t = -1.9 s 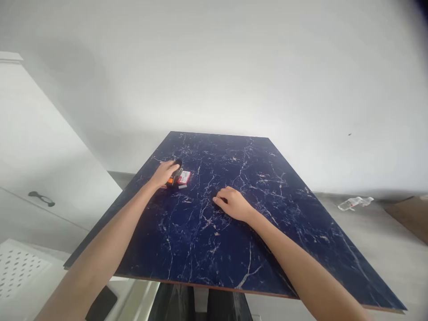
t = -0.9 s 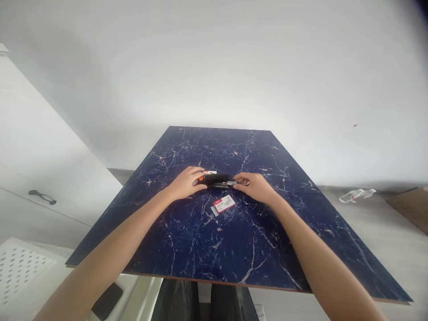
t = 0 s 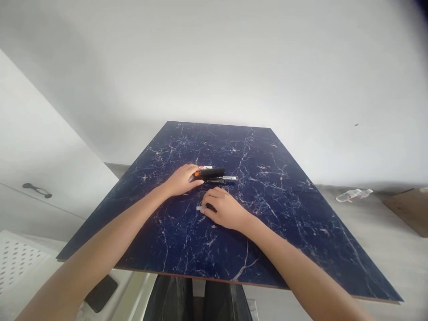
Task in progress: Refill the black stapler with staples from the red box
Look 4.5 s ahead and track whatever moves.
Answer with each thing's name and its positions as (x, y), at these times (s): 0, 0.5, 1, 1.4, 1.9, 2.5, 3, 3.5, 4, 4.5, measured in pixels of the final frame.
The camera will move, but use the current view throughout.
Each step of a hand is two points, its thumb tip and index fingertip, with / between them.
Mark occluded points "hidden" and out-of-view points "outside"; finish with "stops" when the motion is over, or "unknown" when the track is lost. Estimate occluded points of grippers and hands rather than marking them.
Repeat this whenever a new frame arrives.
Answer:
silver strip of staples: (201, 208) (210, 210) (217, 181) (240, 167) (240, 170) (228, 178) stops
right hand: (202, 210)/(203, 209) (222, 195)/(221, 189) (221, 184)/(219, 183) (243, 169)/(241, 167) (241, 170)/(242, 169) (230, 181)/(226, 176) stops

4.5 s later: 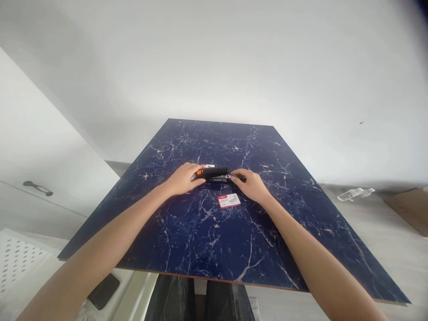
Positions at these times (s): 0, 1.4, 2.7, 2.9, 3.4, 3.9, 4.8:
left hand: (205, 180)/(206, 168) (205, 180)/(206, 168) (205, 180)/(206, 168) (205, 180)/(206, 168) (205, 180)/(206, 168) (205, 180)/(206, 168) (218, 188)/(223, 184)
right hand: (233, 177)/(231, 174) (237, 171)/(236, 170) (236, 178)/(229, 177) (236, 177)/(230, 177) (236, 178)/(230, 174) (235, 177)/(229, 177) (223, 183)/(221, 185)

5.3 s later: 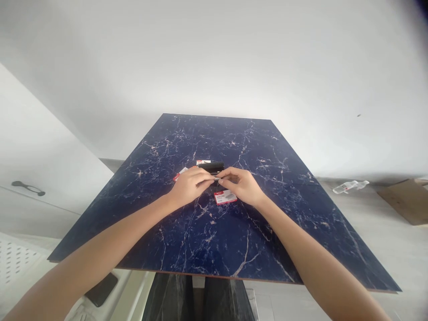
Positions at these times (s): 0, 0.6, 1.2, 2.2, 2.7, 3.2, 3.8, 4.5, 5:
black stapler with orange button: (211, 168) (212, 169) (211, 169) (210, 169) (207, 168) (222, 171) stops
red and white staple box: (225, 197) (225, 197) (225, 197) (225, 197) (225, 197) (225, 197) (218, 196) (204, 175) (206, 182)
red and white staple box: (180, 175) hidden hidden hidden hidden hidden (207, 183) (207, 183) hidden
silver strip of staples: (216, 177) (229, 168) (225, 172) hidden hidden hidden hidden hidden hidden
left hand: (214, 181)/(216, 181) (203, 173)/(208, 165) (201, 173)/(207, 164) (201, 177)/(201, 164) (200, 177)/(200, 164) (201, 179)/(206, 170) (207, 186)/(212, 179) (208, 183)/(206, 172) (199, 190)/(212, 175)
right hand: (221, 181)/(218, 179) (236, 169)/(231, 169) (231, 173)/(227, 174) (235, 178)/(235, 169) (227, 187)/(223, 179) (232, 173)/(233, 177) (224, 202)/(232, 202) (225, 180)/(219, 167) (224, 180)/(219, 167)

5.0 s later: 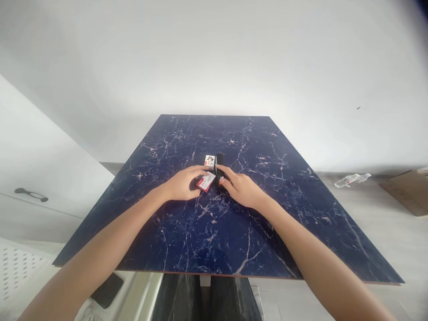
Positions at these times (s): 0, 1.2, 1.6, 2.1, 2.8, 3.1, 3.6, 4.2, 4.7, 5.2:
black stapler with orange button: (221, 170) (220, 170) (221, 171) (220, 172) (220, 173) (219, 170) (220, 170) (220, 170) (230, 167) (284, 152)
red and white staple box: (206, 181) (212, 179) (212, 180) (211, 181) (210, 180) (210, 182) (210, 182) (210, 181) (221, 179) (277, 161)
small white printed box: (209, 161) (209, 161) (209, 161) (209, 161) (209, 161) (209, 161) (205, 167) (208, 169) (225, 167) (283, 151)
left hand: (199, 189)/(211, 174) (215, 191)/(214, 173) (215, 191)/(214, 174) (215, 192)/(213, 172) (216, 193)/(215, 172) (198, 160)/(204, 153) (205, 168)/(212, 168) (209, 195)/(211, 167) (217, 190)/(214, 153) (277, 171)/(269, 139)
right hand: (223, 178)/(218, 166) (222, 176)/(216, 168) (225, 172)/(216, 170) (224, 173)/(214, 172) (223, 174)/(215, 173) (221, 175)/(214, 173) (221, 177)/(214, 172) (218, 183)/(222, 160) (226, 172)/(230, 155) (296, 150)/(285, 156)

